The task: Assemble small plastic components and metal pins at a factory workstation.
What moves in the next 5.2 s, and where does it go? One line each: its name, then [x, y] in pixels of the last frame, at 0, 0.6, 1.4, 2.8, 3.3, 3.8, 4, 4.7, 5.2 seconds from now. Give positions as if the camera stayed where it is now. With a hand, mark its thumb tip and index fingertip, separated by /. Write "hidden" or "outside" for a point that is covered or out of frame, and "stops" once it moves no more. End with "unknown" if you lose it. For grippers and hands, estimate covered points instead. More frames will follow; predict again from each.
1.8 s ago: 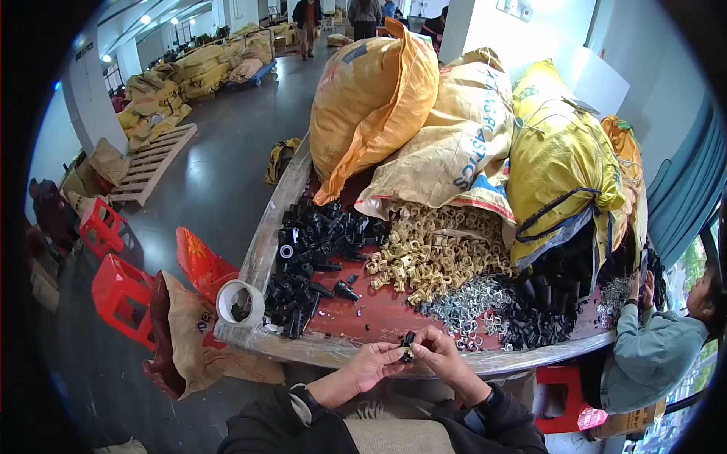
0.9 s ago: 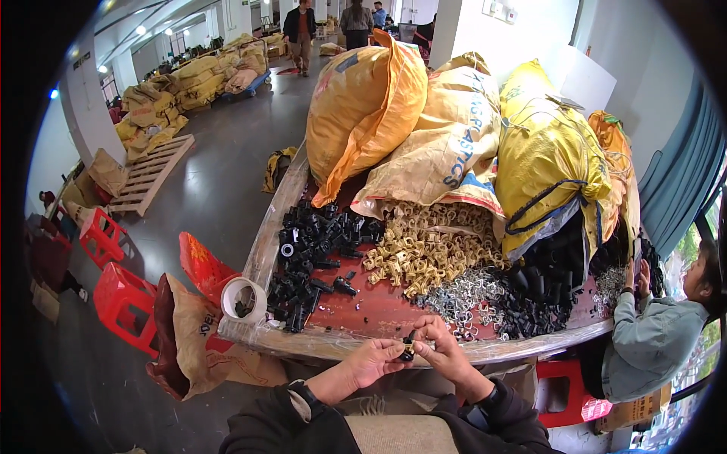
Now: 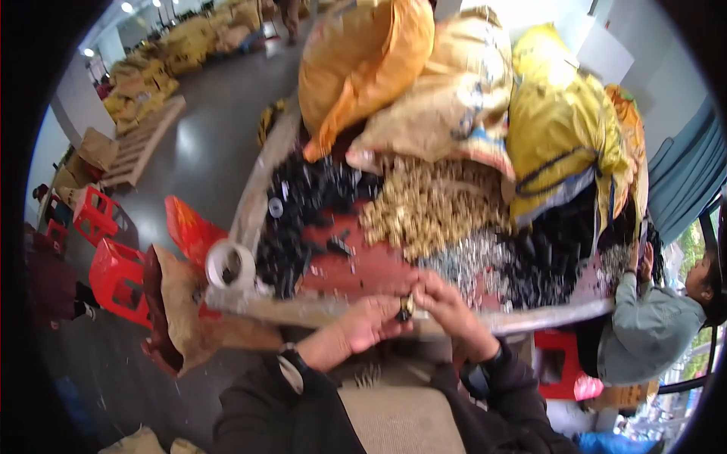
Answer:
black plastic stemmed core: [406, 309] [403, 301] [403, 293] [399, 292] [409, 294] [413, 290] [410, 294] [417, 300] [410, 301]
small black plastic button: hidden hidden hidden [480, 271] [425, 305] [417, 298] [411, 299] hidden hidden
left hand: [394, 301]/[406, 304] [390, 298]/[402, 300] [400, 299]/[405, 292] [392, 299]/[399, 288] [402, 301]/[408, 291] [406, 296]/[411, 288] [400, 300]/[408, 294] [411, 300]/[417, 300] [404, 302]/[409, 297]
right hand: [414, 296]/[414, 298] [411, 294]/[414, 296] [501, 277]/[501, 264] [488, 269]/[481, 263] [431, 306]/[427, 284] [413, 307]/[416, 286] [408, 310]/[411, 291] [528, 249]/[533, 241] [531, 254]/[540, 240]

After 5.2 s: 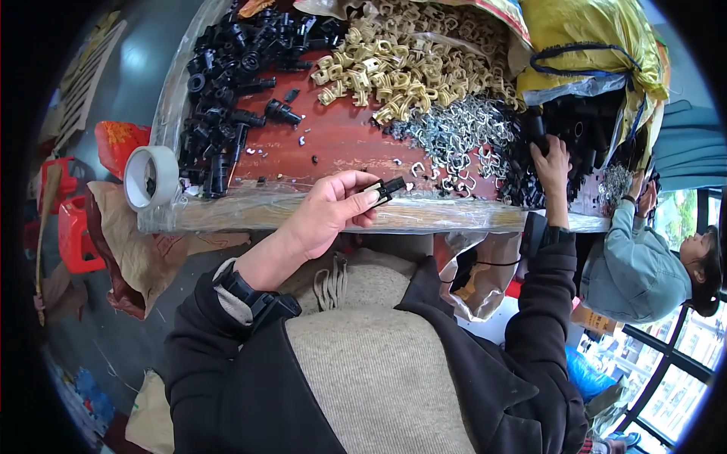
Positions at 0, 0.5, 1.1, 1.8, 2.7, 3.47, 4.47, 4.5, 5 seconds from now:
black cylindrical handle shell: [537, 132] [592, 150] [400, 203] [395, 207] hidden hidden hidden hidden hidden
black plastic stemmed core: [283, 113] [283, 113] [283, 113] [283, 113] [283, 113] [285, 108] [271, 129] [277, 126] [362, 161]
left hand: [374, 192]/[382, 183] [373, 194]/[379, 188] [378, 199]/[377, 190] [383, 197]/[380, 189] [326, 169]/[323, 144] [285, 131]/[292, 121] [275, 115]/[287, 107] [272, 120]/[287, 113] [341, 154]/[359, 151]
right hand: [535, 146]/[548, 134] [606, 154]/[600, 144] [402, 186]/[395, 186] [388, 192]/[387, 181] [516, 244]/[527, 237] [324, 137]/[320, 122] [313, 142]/[323, 135] [313, 144]/[323, 136] [370, 168]/[375, 161]

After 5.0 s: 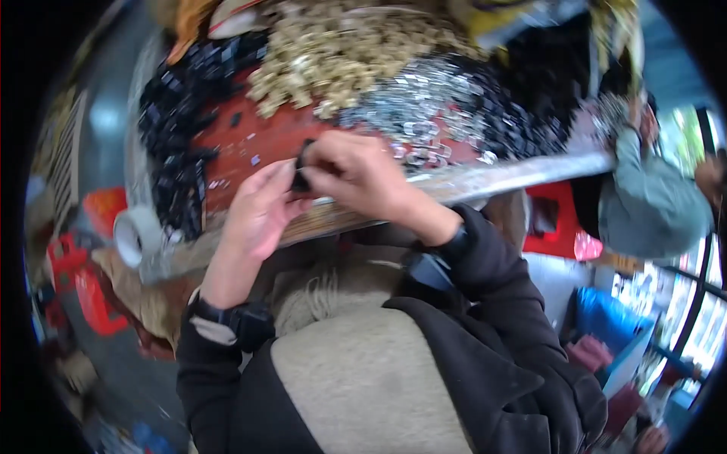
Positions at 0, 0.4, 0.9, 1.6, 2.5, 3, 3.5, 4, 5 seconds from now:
black plastic stemmed core: [302, 168] [296, 181] [297, 203] [311, 159] [325, 149] [349, 139] [351, 139] [333, 160] [312, 173]
U-shaped metal pin: hidden hidden hidden hidden [455, 105] [417, 130] hidden hidden hidden
left hand: [282, 167]/[302, 158] [284, 180]/[304, 173] [283, 193]/[294, 186] [296, 165]/[309, 164] [307, 159]/[322, 155] [335, 150]/[349, 144] [363, 155]/[378, 150] [344, 165]/[362, 155] [316, 168]/[328, 160]
right hand: [312, 173]/[314, 164] [312, 186]/[310, 181] [309, 201]/[315, 193] [411, 133]/[413, 123] [458, 104]/[457, 112] [424, 121]/[414, 122] [382, 153]/[381, 134] [370, 151]/[369, 141] [345, 176]/[355, 167]

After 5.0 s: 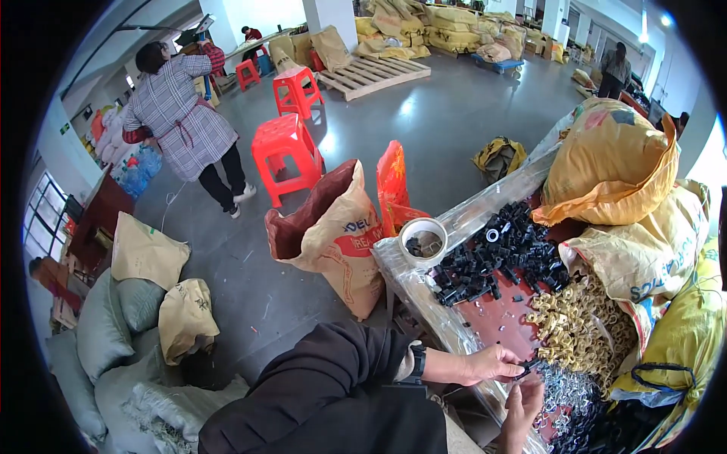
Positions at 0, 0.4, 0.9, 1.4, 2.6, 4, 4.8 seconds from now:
U-shaped metal pin: hidden hidden hidden [525, 376] [514, 386] hidden hidden
left hand: [522, 370]/[525, 373] [517, 369]/[524, 370] [514, 371]/[521, 369] [516, 359]/[521, 362] [516, 365]/[522, 371] [508, 364]/[511, 367] [511, 375]/[516, 376]
right hand: [517, 387]/[522, 389] [516, 383]/[520, 390] [515, 385]/[515, 386] [530, 379]/[523, 382] [521, 382]/[520, 384] [538, 355]/[544, 353] [537, 381]/[531, 384]

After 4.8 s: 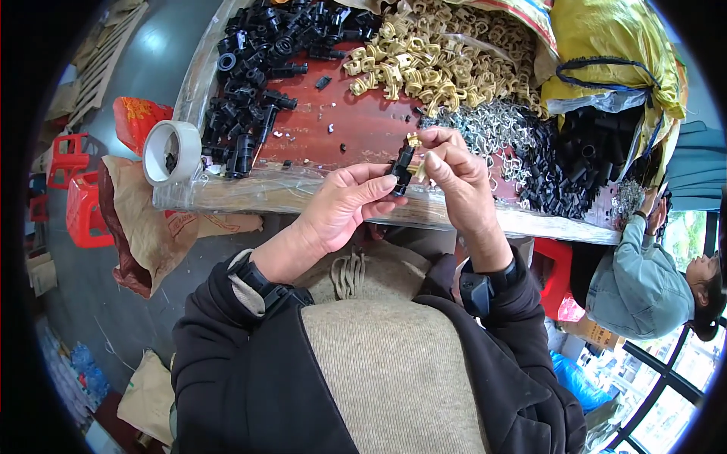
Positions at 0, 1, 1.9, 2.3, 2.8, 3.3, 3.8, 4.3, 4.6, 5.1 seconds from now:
black plastic stemmed core: [401, 170] [407, 185] [411, 185] [399, 174] [391, 170] [392, 172] [412, 175] [427, 198] [416, 186] [412, 181]
beige plastic clip: [423, 168] [411, 184] [411, 190] [398, 178] [391, 175] [393, 178] [411, 181] [418, 199] [413, 192] [410, 188]
small black plastic button: hidden hidden hidden hidden hidden [487, 164] [420, 175] [425, 209] hidden hidden
left hand: [386, 178]/[398, 170] [389, 183]/[403, 186] [401, 185]/[410, 188] [392, 177]/[401, 178] [384, 173]/[394, 174] [383, 179]/[393, 175] [400, 181]/[413, 177] [413, 202]/[425, 202] [405, 182]/[417, 188] [403, 179]/[411, 173]
right hand: [427, 162]/[425, 168] [426, 164]/[423, 171] [432, 170]/[432, 171] [545, 182]/[550, 178] [535, 169]/[540, 169] [497, 162]/[492, 155] [418, 185]/[419, 170] [421, 221]/[435, 196] [555, 170]/[564, 168] [564, 163]/[578, 159]

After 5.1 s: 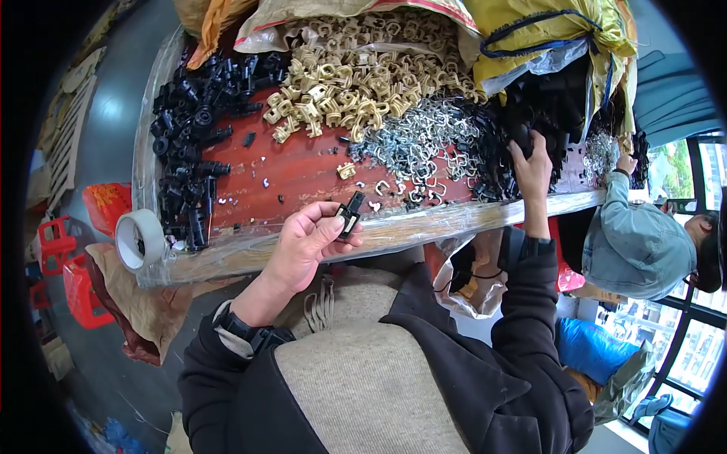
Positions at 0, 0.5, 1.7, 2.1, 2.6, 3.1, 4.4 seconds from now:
black plastic stemmed core: [348, 216] [343, 230] hidden hidden [400, 208] hidden hidden
beige plastic clip: [348, 224] [338, 237] hidden hidden hidden hidden hidden
black cylindrical handle shell: [521, 138] [565, 148] [383, 268] [438, 259] [417, 234] [448, 243] hidden
left hand: [336, 218]/[347, 207] [327, 232]/[340, 222] [356, 237]/[356, 214] [326, 227]/[332, 206] [328, 214]/[333, 197] [333, 213]/[338, 197] unknown
right hand: [516, 142]/[530, 132] [576, 146]/[563, 124] [385, 315]/[346, 234] [463, 280]/[432, 201] [448, 249]/[411, 184] [474, 242]/[442, 201] [339, 152]/[349, 145]

